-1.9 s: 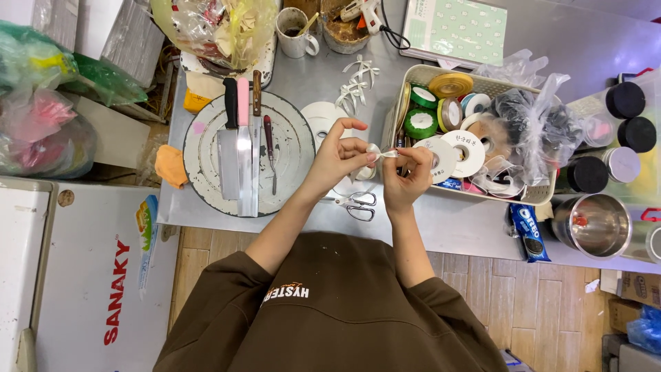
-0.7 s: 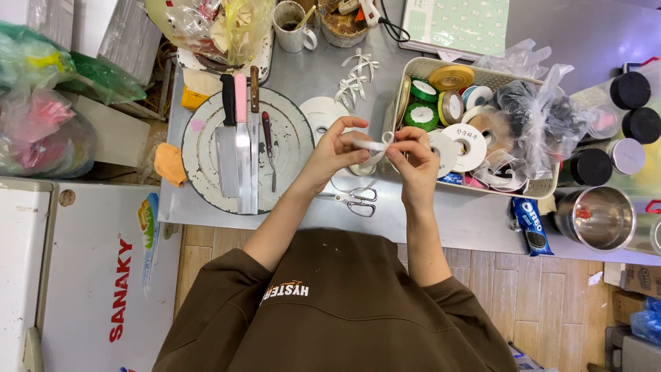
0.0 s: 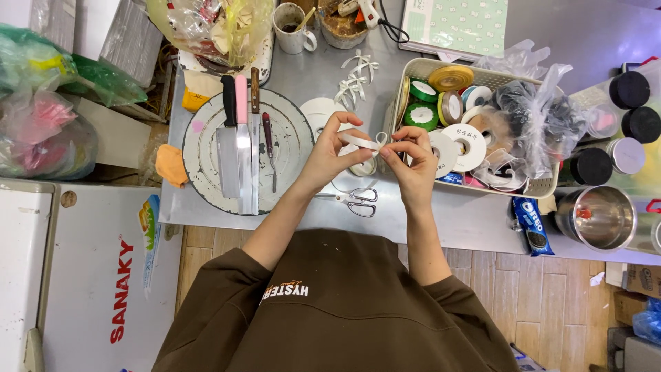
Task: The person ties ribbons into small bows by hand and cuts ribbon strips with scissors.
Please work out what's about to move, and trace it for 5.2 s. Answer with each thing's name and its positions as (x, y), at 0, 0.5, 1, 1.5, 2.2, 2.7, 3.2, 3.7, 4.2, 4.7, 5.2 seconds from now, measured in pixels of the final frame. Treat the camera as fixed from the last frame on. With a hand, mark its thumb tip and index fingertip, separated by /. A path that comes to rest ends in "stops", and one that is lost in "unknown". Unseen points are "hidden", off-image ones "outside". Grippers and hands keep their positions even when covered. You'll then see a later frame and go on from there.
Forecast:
white ribbon bow: (376, 146) (372, 147) (374, 147) (379, 145) (374, 150) (370, 145) (370, 146) (371, 153) (363, 147) (357, 140) (367, 98)
left hand: (369, 157)/(359, 126) (365, 153)/(358, 129) (365, 150)/(361, 130) (372, 163)/(381, 152) (362, 158)/(369, 139) (358, 143)/(362, 134) (357, 140)/(356, 132) (361, 151)/(353, 130) (354, 143)/(344, 119) (350, 146)/(337, 121) (291, 144)/(285, 130)
right hand: (381, 153)/(385, 150) (376, 156)/(383, 151) (381, 153)/(388, 147) (385, 151)/(389, 146) (379, 160)/(385, 154) (379, 155)/(381, 135) (384, 149)/(381, 139) (386, 151)/(386, 143) (370, 154)/(369, 144) (362, 146)/(356, 138) (371, 85)/(366, 92)

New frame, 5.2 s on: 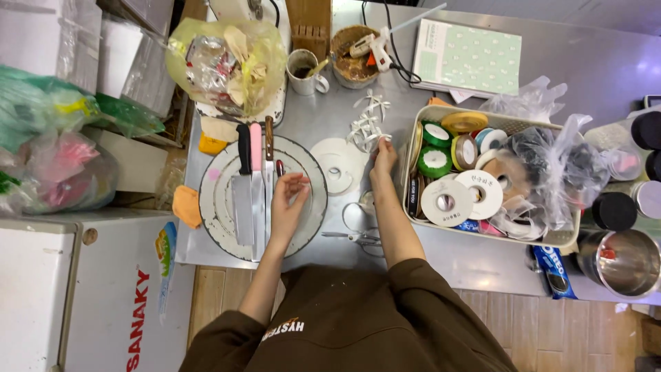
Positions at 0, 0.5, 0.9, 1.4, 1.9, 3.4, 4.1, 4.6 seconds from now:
white ribbon for another bow: (352, 214) (352, 214) (360, 224) (404, 228) (573, 296) (621, 263) (630, 251) (598, 252)
left hand: (307, 189)/(301, 176) (323, 203)/(321, 191) (353, 225)/(352, 206) (392, 224)/(398, 206) (506, 280)/(503, 267) (565, 244)/(569, 238) (560, 232)/(566, 221) (564, 244)/(567, 234)
right hand: (384, 124)/(380, 130) (365, 182)/(368, 170) (392, 230)/(388, 225) (391, 220)/(391, 217) (535, 259)/(528, 239) (568, 234)/(572, 221) (575, 223)/(564, 223) (535, 218)/(528, 212)

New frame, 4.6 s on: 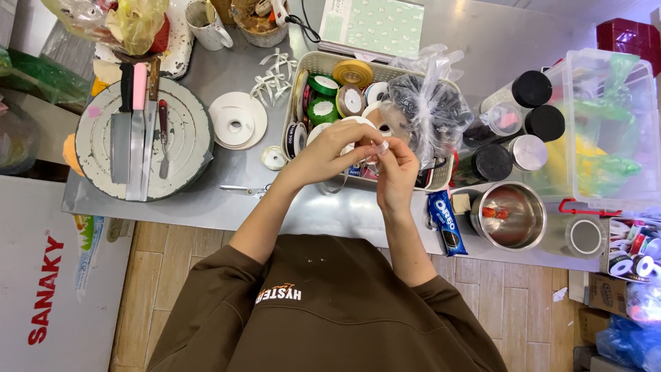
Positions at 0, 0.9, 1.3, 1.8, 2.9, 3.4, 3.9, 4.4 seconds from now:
white ribbon for another bow: (381, 147) (380, 155) (378, 152) (370, 163) (378, 160) (376, 156) (376, 154) (376, 150)
left hand: (374, 153)/(380, 144) (372, 161)/(378, 152) (368, 162)/(371, 143) (366, 156)/(361, 136) (372, 159)/(372, 155) (370, 156)/(357, 129) (372, 161)/(363, 135) (363, 154)/(373, 136)
right hand: (382, 147)/(378, 142) (379, 153)/(372, 149) (377, 155)/(374, 146) (374, 169)/(380, 162) (381, 162)/(392, 158) (388, 160)/(397, 159) (376, 163)/(381, 151) (376, 157)/(385, 150)

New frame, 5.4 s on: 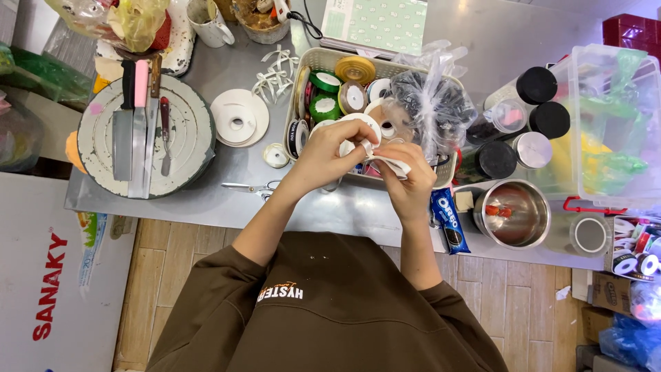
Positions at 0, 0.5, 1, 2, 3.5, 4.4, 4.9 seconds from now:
left hand: (366, 146)/(370, 140) (363, 141)/(362, 136) (358, 137)/(356, 130) (363, 151)/(355, 150) (349, 163)/(349, 139) (357, 146)/(348, 145) (364, 152)/(355, 136)
right hand: (372, 160)/(378, 149) (380, 162)/(389, 142) (395, 160)/(407, 141) (412, 152)/(426, 155) (403, 140)/(416, 142) (390, 148)/(411, 157) (396, 150)/(411, 161)

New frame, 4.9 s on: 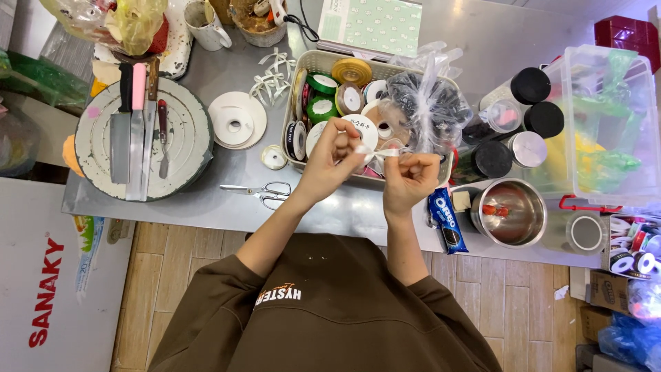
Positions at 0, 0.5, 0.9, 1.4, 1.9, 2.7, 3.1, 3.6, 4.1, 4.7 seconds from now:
left hand: (363, 154)/(354, 138) (363, 159)/(354, 135) (362, 144)/(366, 132) (363, 143)/(355, 144) (372, 158)/(363, 133) (365, 153)/(361, 132) (363, 143)/(363, 133) (361, 144)/(354, 142) (368, 146)/(357, 124) (367, 145)/(359, 118)
right hand: (394, 152)/(409, 162) (401, 150)/(418, 162) (394, 149)/(408, 155) (392, 149)/(408, 159) (400, 150)/(415, 162) (398, 149)/(413, 159) (392, 149)/(408, 158) (389, 150)/(402, 164) (397, 150)/(405, 163) (402, 161)/(395, 150)

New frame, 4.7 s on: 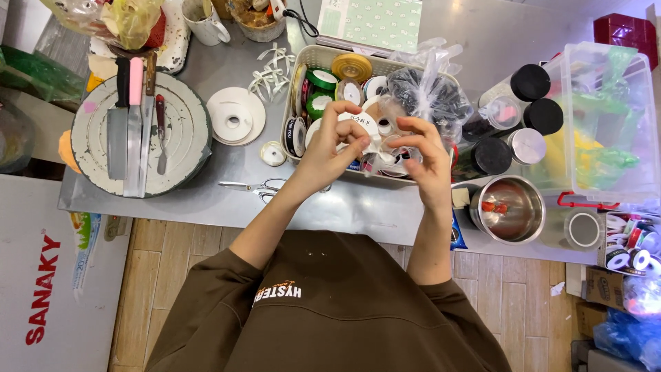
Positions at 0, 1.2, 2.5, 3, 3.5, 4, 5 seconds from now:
white ribbon for another bow: (377, 148) (368, 152) (266, 130) (253, 117) (239, 99) (225, 75) (219, 66)
metal scissors: (256, 187) (256, 187) (256, 187) (256, 187) (256, 187) (266, 189) (289, 166)
left hand: (365, 142)/(358, 115) (357, 150)/(351, 122) (264, 131)/(259, 111) (254, 139)/(250, 118) (232, 141)/(232, 123) (224, 118)/(224, 88) (221, 122)/(221, 74)
right hand: (401, 158)/(394, 147) (375, 156)/(379, 147) (264, 136)/(271, 130) (254, 124)/(259, 118) (242, 105)/(249, 98) (282, 209)/(278, 194) (282, 188)/(283, 169)

